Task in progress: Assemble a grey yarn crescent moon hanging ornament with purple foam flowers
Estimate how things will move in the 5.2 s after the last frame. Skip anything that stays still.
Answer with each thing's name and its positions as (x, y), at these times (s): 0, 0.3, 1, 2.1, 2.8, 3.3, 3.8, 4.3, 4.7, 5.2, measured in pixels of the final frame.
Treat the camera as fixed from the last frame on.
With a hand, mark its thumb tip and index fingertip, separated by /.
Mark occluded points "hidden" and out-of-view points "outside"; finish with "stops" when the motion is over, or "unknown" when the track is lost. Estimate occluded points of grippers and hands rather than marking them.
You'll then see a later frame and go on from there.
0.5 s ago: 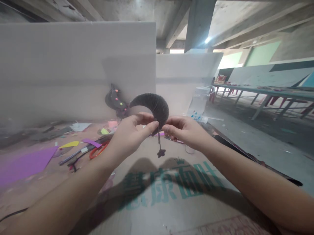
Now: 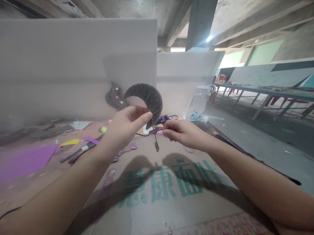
grey yarn crescent moon with pendant: (151, 99) (152, 100) (163, 113) (160, 112) (159, 120) (160, 120) stops
left hand: (153, 113)/(149, 113) (154, 114)/(150, 114) (162, 125)/(162, 127) (159, 123)/(157, 129) (162, 129)/(159, 133) (162, 131)/(154, 136) (159, 130)/(155, 134) (161, 132)/(157, 136) (161, 135)/(156, 141) (160, 133)/(156, 137)
right hand: (163, 132)/(166, 138) (166, 126)/(172, 132) (168, 115)/(169, 124) (161, 129)/(159, 130) (165, 122)/(166, 131) (164, 130)/(166, 132) (169, 130)/(163, 132) (163, 130)/(162, 129) (163, 133)/(162, 131) (164, 133)/(160, 130)

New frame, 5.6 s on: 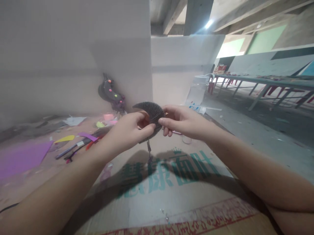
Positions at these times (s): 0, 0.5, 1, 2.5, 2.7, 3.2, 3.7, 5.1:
small pink thread snips: (174, 132) (174, 132) hidden hidden (177, 95) (166, 117) (165, 120) (165, 121)
left hand: (154, 126)/(149, 130) (153, 125)/(147, 130) (155, 125)/(153, 128) (153, 120)/(149, 124) (150, 118)/(145, 122) stops
right hand: (160, 125)/(155, 121) (159, 122)/(158, 122) (164, 125)/(165, 130) (170, 119)/(169, 118) (181, 96)/(175, 94) (172, 119)/(167, 113) (167, 123)/(163, 116) (168, 122)/(164, 116)

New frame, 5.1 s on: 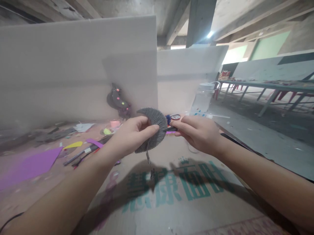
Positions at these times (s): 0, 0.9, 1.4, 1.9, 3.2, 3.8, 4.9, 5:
grey yarn crescent moon with pendant: (158, 121) (160, 122) (160, 122) (160, 121) (154, 147) (150, 150) stops
small pink thread snips: (173, 129) (172, 130) (172, 129) (180, 110) (172, 137) stops
left hand: (159, 126)/(155, 131) (159, 126)/(157, 133) (159, 127)/(156, 132) (160, 126)/(156, 131) (138, 157)/(140, 160) (137, 156)/(142, 157) (137, 148)/(137, 148) (137, 144)/(138, 144)
right hand: (176, 131)/(172, 124) (175, 132)/(170, 124) (175, 132)/(170, 124) (181, 117)/(175, 110) (161, 149)/(165, 151) (170, 154)/(168, 150) (169, 155)/(166, 152) (169, 155)/(167, 153)

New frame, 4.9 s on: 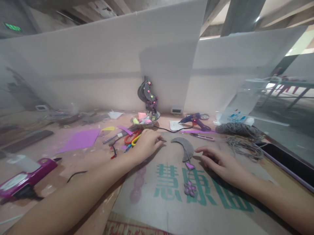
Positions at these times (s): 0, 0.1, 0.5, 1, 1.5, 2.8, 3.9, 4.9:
purple foam flower pendant: hidden hidden (172, 143) (156, 140) (154, 138) (174, 165) (174, 171) hidden
loose grey yarn tangle: (245, 149) (245, 149) (245, 149) (245, 149) (245, 149) hidden (238, 151) (237, 154)
left hand: (165, 141)/(164, 141) (166, 137)/(167, 138) (172, 137)/(173, 144) (155, 128)/(155, 136) (152, 126)/(154, 133) (179, 150)/(179, 155) (183, 152)/(181, 159) (183, 152)/(181, 159)
right hand: (200, 155)/(195, 152) (200, 155)/(195, 152) (200, 156)/(195, 153) (196, 164)/(189, 161) (166, 152)/(163, 137) (227, 157)/(230, 155) (197, 150)/(194, 151) (222, 126)/(221, 130)

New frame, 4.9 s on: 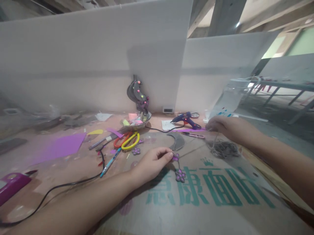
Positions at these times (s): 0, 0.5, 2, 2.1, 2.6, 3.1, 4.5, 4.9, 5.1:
blue hot glue gun: (185, 119) (185, 119) (185, 119) (185, 119) (185, 119) (186, 118) (205, 152) stops

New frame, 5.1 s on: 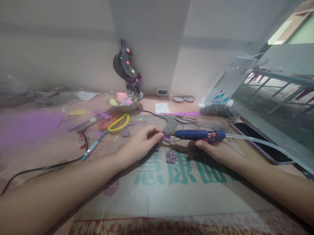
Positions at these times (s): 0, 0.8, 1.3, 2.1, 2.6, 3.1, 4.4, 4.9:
blue hot glue gun: (200, 135) (200, 135) (200, 136) (222, 118) (188, 88) (178, 100) stops
right hand: (191, 141)/(191, 140) (192, 141)/(190, 141) (192, 141)/(192, 143) (213, 124)/(202, 131) (183, 95)/(183, 96) (177, 105)/(178, 105) (179, 136)/(172, 135) (176, 141)/(173, 143)

